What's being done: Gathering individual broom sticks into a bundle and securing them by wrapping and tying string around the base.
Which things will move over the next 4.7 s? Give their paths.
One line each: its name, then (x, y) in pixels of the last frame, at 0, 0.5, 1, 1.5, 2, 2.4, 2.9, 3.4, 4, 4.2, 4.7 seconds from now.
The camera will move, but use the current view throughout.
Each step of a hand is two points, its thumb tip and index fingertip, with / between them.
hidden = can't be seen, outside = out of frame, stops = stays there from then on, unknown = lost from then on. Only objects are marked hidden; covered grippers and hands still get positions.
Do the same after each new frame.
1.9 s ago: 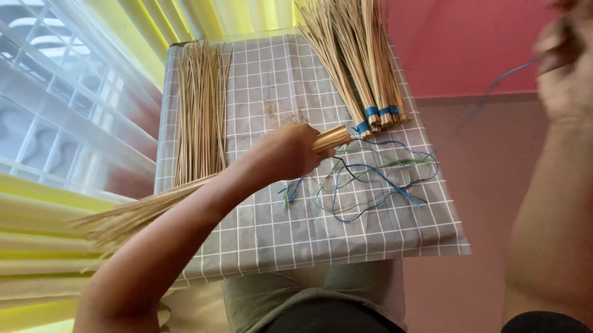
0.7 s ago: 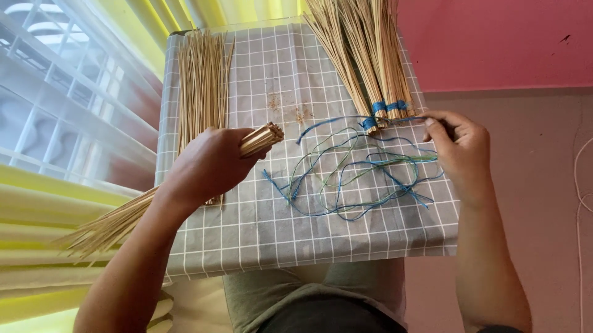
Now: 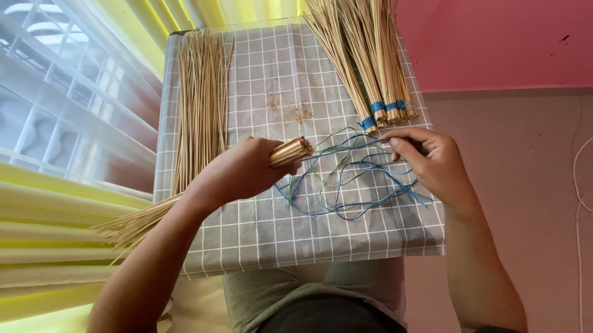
bundle of broom sticks: (190, 196) (183, 200) (185, 204) (181, 214) (188, 216) (188, 217) (192, 216) (171, 208) (194, 214) (187, 210) (172, 207)
blue string: (363, 143) (358, 149) (344, 167) (340, 165) (315, 196) (310, 192) (308, 188) (306, 194) (318, 191) (311, 185) (305, 185)
left hand: (289, 169)/(290, 172) (279, 174)/(279, 180) (283, 183)/(278, 185) (294, 192)/(289, 186) (312, 193)/(301, 186) (319, 201)/(302, 178) (311, 196)/(303, 182) (300, 199)/(292, 187) (305, 196)/(302, 198) (299, 185)/(298, 188) (289, 180)/(288, 184)
right hand: (396, 142)/(385, 138) (396, 148)/(392, 133) (314, 183)/(309, 177) (341, 164)/(339, 162) (308, 189)/(305, 181) (307, 188)/(306, 181) (310, 191)/(308, 186) (318, 183)/(314, 180) (320, 179)/(319, 170) (313, 183)/(315, 178) (321, 177)/(312, 175)

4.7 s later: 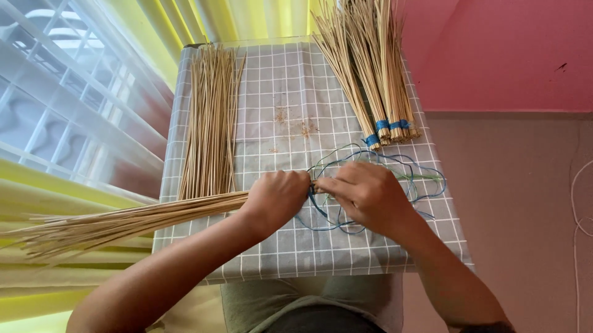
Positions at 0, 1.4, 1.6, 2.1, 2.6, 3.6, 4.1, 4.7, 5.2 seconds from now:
bundle of broom sticks: (181, 210) (186, 210) (190, 219) (192, 207) (179, 212) (171, 209) (184, 221) (197, 223) (160, 204)
blue string: (312, 194) (326, 200) (331, 205) (315, 176) (314, 188) (305, 172) (322, 190) (325, 196) (289, 155)
left hand: (296, 189)/(294, 193) (307, 194)/(305, 200) (313, 203)/(309, 207) (299, 178)/(298, 185) (296, 184)/(293, 186) (283, 175)/(284, 178) (300, 192)/(297, 193) (308, 201)/(305, 200) (274, 163)/(270, 166)
right hand: (329, 187)/(320, 185) (333, 182)/(330, 180) (331, 182)/(329, 177) (321, 192)/(321, 188) (328, 175)/(321, 175) (321, 188)/(318, 185) (319, 164)/(318, 158) (316, 168)/(316, 161) (312, 185)/(309, 180)

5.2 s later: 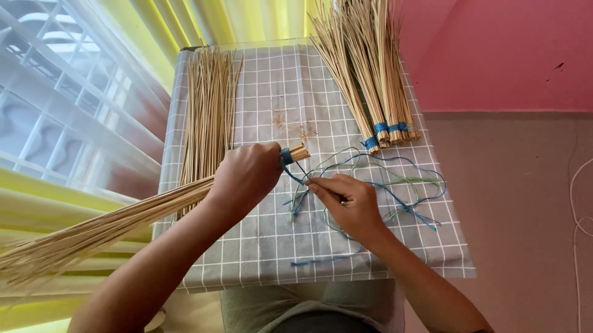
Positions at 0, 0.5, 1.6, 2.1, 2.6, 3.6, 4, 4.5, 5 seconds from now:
bundle of broom sticks: (158, 207) (175, 221) (184, 223) (160, 213) (182, 229) (170, 223) (179, 225) (162, 225) (193, 233)
blue string: (287, 157) (314, 188) (320, 196) (291, 166) (317, 200) (309, 187) (303, 174) (297, 178) (321, 199)
left hand: (272, 165)/(268, 168) (295, 188)/(292, 196) (301, 196)/(298, 201) (274, 173)/(273, 178) (297, 205)/(294, 204) (287, 188)/(287, 192) (288, 188)/(291, 191) (279, 183)/(277, 189) (298, 205)/(299, 207)
right hand: (311, 187)/(307, 182) (316, 173)/(315, 166) (317, 179)/(316, 175) (313, 200)/(309, 195) (317, 178)/(316, 177) (318, 170)/(316, 167) (315, 177)/(312, 180) (317, 185)/(313, 185) (319, 174)/(317, 177)

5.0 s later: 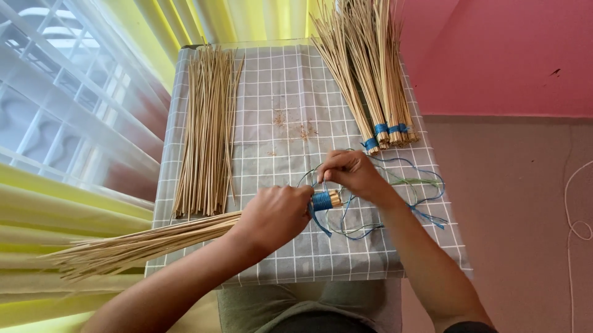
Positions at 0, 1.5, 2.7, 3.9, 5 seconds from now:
bundle of broom sticks: (195, 232) (195, 246) (290, 257) (284, 261) (291, 264)
blue string: (322, 201) (320, 207) (320, 174) (322, 190) (321, 199)
left hand: (299, 206)/(300, 208) (309, 223)/(298, 227) (331, 201)/(301, 205) (333, 217)/(303, 217) (311, 195)/(327, 221)
right hand: (320, 176)/(318, 179) (327, 195)/(322, 201) (354, 180)/(339, 191) (327, 194)/(327, 190) (330, 202)/(330, 202)

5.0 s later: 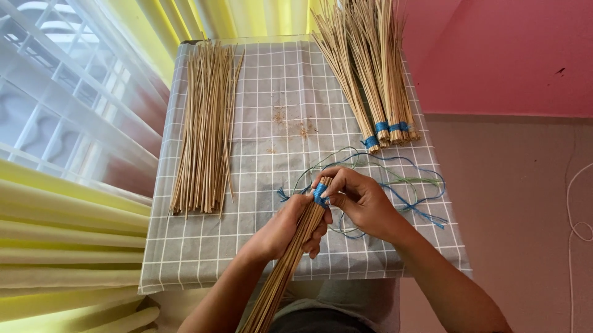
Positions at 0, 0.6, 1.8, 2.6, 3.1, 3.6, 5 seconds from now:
left hand: (309, 190)/(325, 216) (308, 177)/(306, 200) (314, 192)/(314, 191) (324, 192)/(314, 193) (325, 188)/(325, 170) (322, 191)/(326, 174) (324, 190)/(326, 184)
right hand: (328, 197)/(328, 197) (324, 191)/(326, 191) (326, 183)/(329, 182) (326, 181)/(329, 178) (321, 186)/(322, 180) (317, 183)/(315, 183) (336, 191)/(330, 184)

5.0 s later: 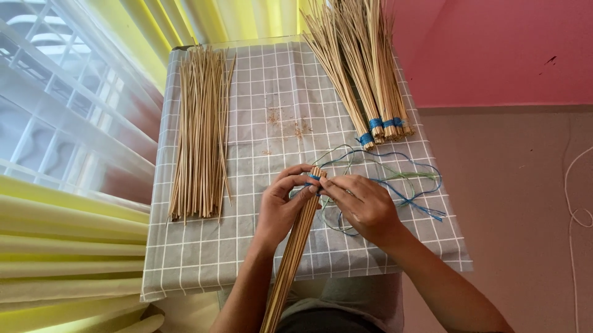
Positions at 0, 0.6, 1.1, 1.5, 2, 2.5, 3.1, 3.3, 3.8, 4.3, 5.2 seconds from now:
left hand: (317, 188)/(319, 182) (316, 184)/(319, 181) (313, 183)/(316, 184) (315, 185)/(315, 185) (317, 185)/(313, 189) (301, 177)/(301, 170) (309, 183)/(310, 185) (310, 180)/(310, 184) (307, 179)/(308, 185) (303, 179)/(304, 186) (306, 190)/(306, 188)
right hand: (329, 188)/(323, 182) (326, 178)/(330, 188) (342, 169)/(343, 173) (328, 182)/(324, 181) (324, 187)/(329, 184) (323, 185)/(327, 183) (323, 186)/(325, 182) (325, 189)/(326, 185) (328, 192)/(327, 189) (315, 191)/(311, 192) (317, 180)/(312, 174)

